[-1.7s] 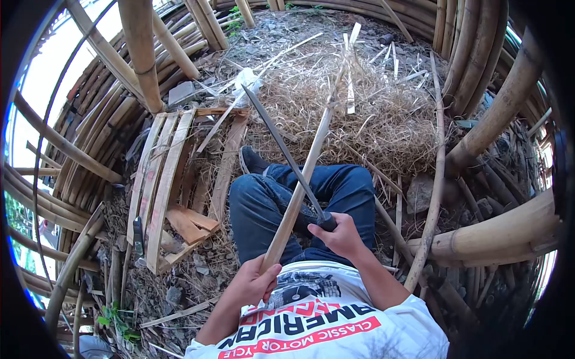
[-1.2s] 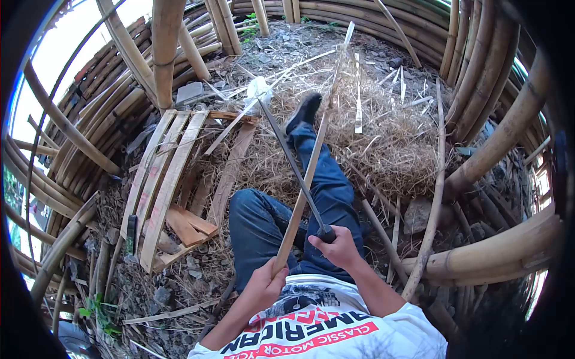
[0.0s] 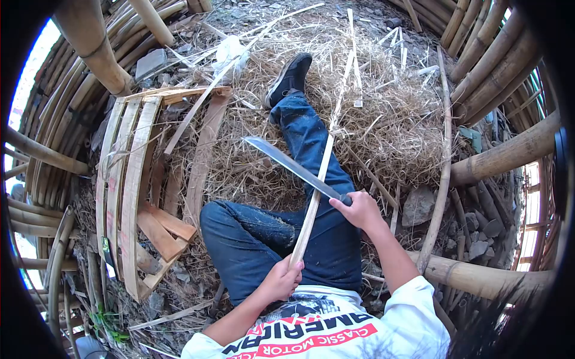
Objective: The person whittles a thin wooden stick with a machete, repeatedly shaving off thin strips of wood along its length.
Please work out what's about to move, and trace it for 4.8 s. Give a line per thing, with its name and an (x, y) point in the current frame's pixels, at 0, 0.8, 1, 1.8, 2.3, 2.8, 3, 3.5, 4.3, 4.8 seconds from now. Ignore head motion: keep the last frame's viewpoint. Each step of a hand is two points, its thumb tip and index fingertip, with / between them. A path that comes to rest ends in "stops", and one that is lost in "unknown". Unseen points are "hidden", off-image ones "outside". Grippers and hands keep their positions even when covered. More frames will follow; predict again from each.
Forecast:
machete with a dark handle: (305, 175) (314, 159) (288, 194) (291, 189) (322, 144) (286, 210) (270, 229) (259, 255) (270, 259) (273, 258)
long thin wooden stick: (325, 162) (324, 164) (325, 168) (324, 178) (325, 182) (313, 183) (307, 188) (319, 182) (325, 180) (325, 182)
left hand: (302, 260)/(302, 267) (298, 266)/(299, 271) (299, 268)/(301, 273) (297, 274)/(299, 281) (302, 279)/(300, 283) (294, 289)/(278, 272) (286, 291)/(265, 274) (300, 287)/(291, 277) (299, 291)/(293, 282) (299, 292)/(293, 284)
right hand: (332, 199)/(349, 206) (333, 184)/(351, 191) (319, 218)/(339, 218) (322, 210)/(342, 208) (338, 173)/(349, 182) (322, 255)/(332, 238) (313, 268)/(322, 247) (308, 275)/(315, 270) (329, 267)/(335, 261) (332, 266)/(339, 259)

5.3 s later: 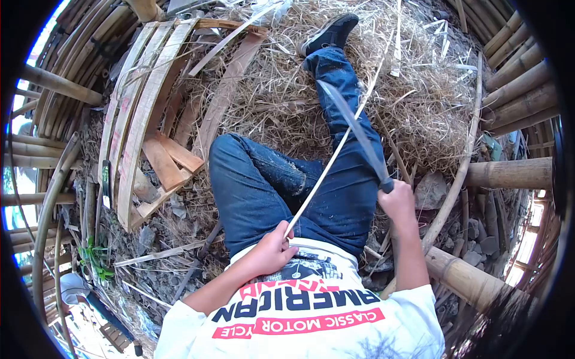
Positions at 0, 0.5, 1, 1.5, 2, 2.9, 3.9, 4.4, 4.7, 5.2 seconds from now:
machete with a dark handle: (358, 134) (291, 187) (301, 176) (324, 141) (341, 131) (334, 133) (321, 130) (374, 102) (307, 141) (251, 210)
long thin wooden stick: (349, 130) (348, 133) (347, 134) (344, 133) (348, 136) (341, 127) (343, 120) (347, 128) (345, 121) (345, 124)
left hand: (298, 246)/(290, 236) (294, 243)/(289, 234) (293, 245)/(287, 236) (294, 246)/(285, 236) (289, 245)/(282, 236) (289, 245)/(279, 233) (283, 227)/(282, 230) (273, 234)/(267, 233) (275, 231)/(269, 230) (278, 243)/(278, 235)
right hand: (384, 187)/(390, 187) (343, 211)/(349, 207) (354, 198)/(360, 192) (353, 186)/(360, 183) (373, 171)/(376, 170) (345, 177)/(355, 176) (355, 166)/(362, 162) (394, 140)/(398, 140) (345, 179)/(350, 174) (311, 223)/(310, 212)

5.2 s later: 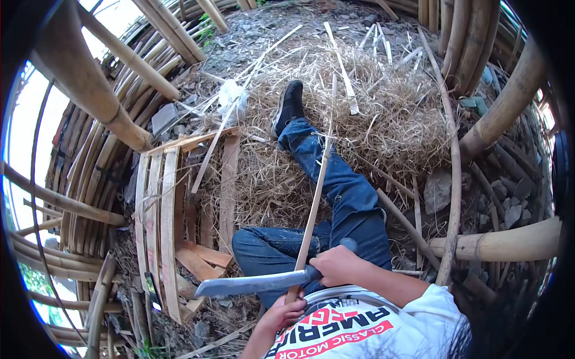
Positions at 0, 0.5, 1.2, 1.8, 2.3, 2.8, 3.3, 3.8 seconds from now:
machete with a dark handle: (274, 282) (281, 250) (297, 240) (298, 270) (301, 271) (298, 262) (297, 262) (299, 246)
long thin wooden stick: (319, 188) (310, 198) (319, 202) (324, 204) stops
left hand: (301, 300)/(301, 294) (292, 294)/(301, 290) (323, 298)/(314, 288) (330, 300)/(319, 289) stops
right hand: (326, 275)/(322, 267) (327, 268)/(334, 254) (335, 255)/(357, 247) (333, 270)/(354, 256) (324, 278)/(346, 265) (327, 271)/(350, 261) (325, 268)/(348, 257) (329, 253)/(352, 245)

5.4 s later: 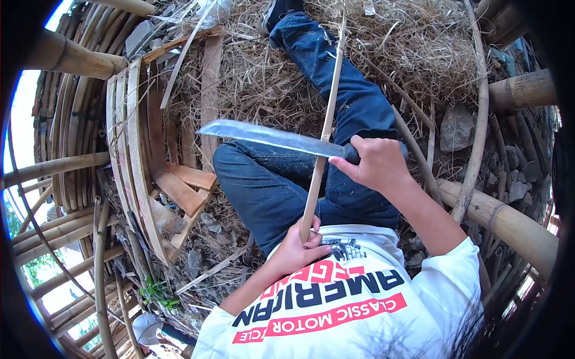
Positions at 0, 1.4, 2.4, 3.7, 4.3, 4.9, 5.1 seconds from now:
machete with a dark handle: (298, 143) (306, 108) (290, 119) (325, 47) (327, 66) (291, 146) (281, 169)
long thin wooden stick: (328, 122) (326, 118) (322, 117) (325, 100) (330, 115) (332, 108) (335, 104)
left hand: (331, 246)/(318, 230) (327, 244)/(314, 228) (323, 244)/(312, 227) (319, 251)/(308, 233) (325, 237)/(314, 232) stops
right hand: (333, 159)/(364, 152) (343, 126)/(367, 126) (335, 131)/(360, 125) (349, 63)/(370, 70) (347, 96)/(370, 102) (334, 185)/(359, 181) (329, 202)/(356, 194)

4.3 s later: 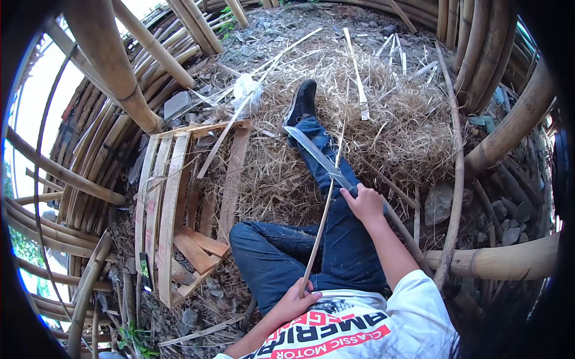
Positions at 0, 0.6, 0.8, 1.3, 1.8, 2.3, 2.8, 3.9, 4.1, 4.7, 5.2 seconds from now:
machete with a dark handle: (329, 166) (299, 222) (290, 238) (282, 253) (276, 254) (311, 181) (318, 167) (297, 249) (292, 248) (297, 236) (333, 186)
long thin wooden stick: (328, 201) (330, 197) (332, 194) (323, 199) (317, 201) (322, 192) (323, 190) (326, 192) (324, 189) (325, 182) (327, 183)
left hand: (321, 289)/(312, 287) (322, 293)/(310, 286) (323, 294)/(310, 286) (309, 291)/(292, 282) (300, 290)/(291, 281) (305, 287)/(295, 279) (307, 283)/(298, 281) (309, 283)/(302, 273) (306, 280)/(299, 269) (310, 272)/(302, 264) (315, 274)/(304, 269)
right hand: (342, 188)/(359, 192) (329, 251)/(349, 250) (325, 263)/(346, 260) (315, 275)/(339, 268) (315, 267)/(337, 261) (339, 201)/(358, 201) (338, 190)/(353, 194) (334, 258)/(356, 245) (333, 255)/(357, 242) (340, 242)/(363, 228) (359, 218)/(377, 217)

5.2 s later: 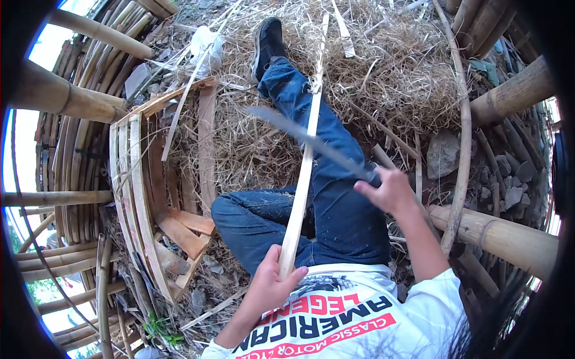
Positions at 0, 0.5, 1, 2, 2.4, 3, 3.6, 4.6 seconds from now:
machete with a dark handle: (318, 145) (258, 236) (319, 138) (261, 213) (263, 213) (269, 208) (264, 219) (279, 185)
long thin wooden stick: (309, 146) (302, 153) (307, 169) (297, 153) stops
left hand: (306, 267)/(293, 258) (293, 264)/(286, 255) (300, 284)/(292, 278) (284, 265)/(278, 261) stops
right hand: (354, 187)/(376, 181) (313, 242)/(339, 224) (351, 174)/(371, 177) (307, 223)/(338, 211) (308, 220)/(337, 205) (309, 227)/(341, 215) (301, 226)/(333, 215) (314, 204)/(344, 196)

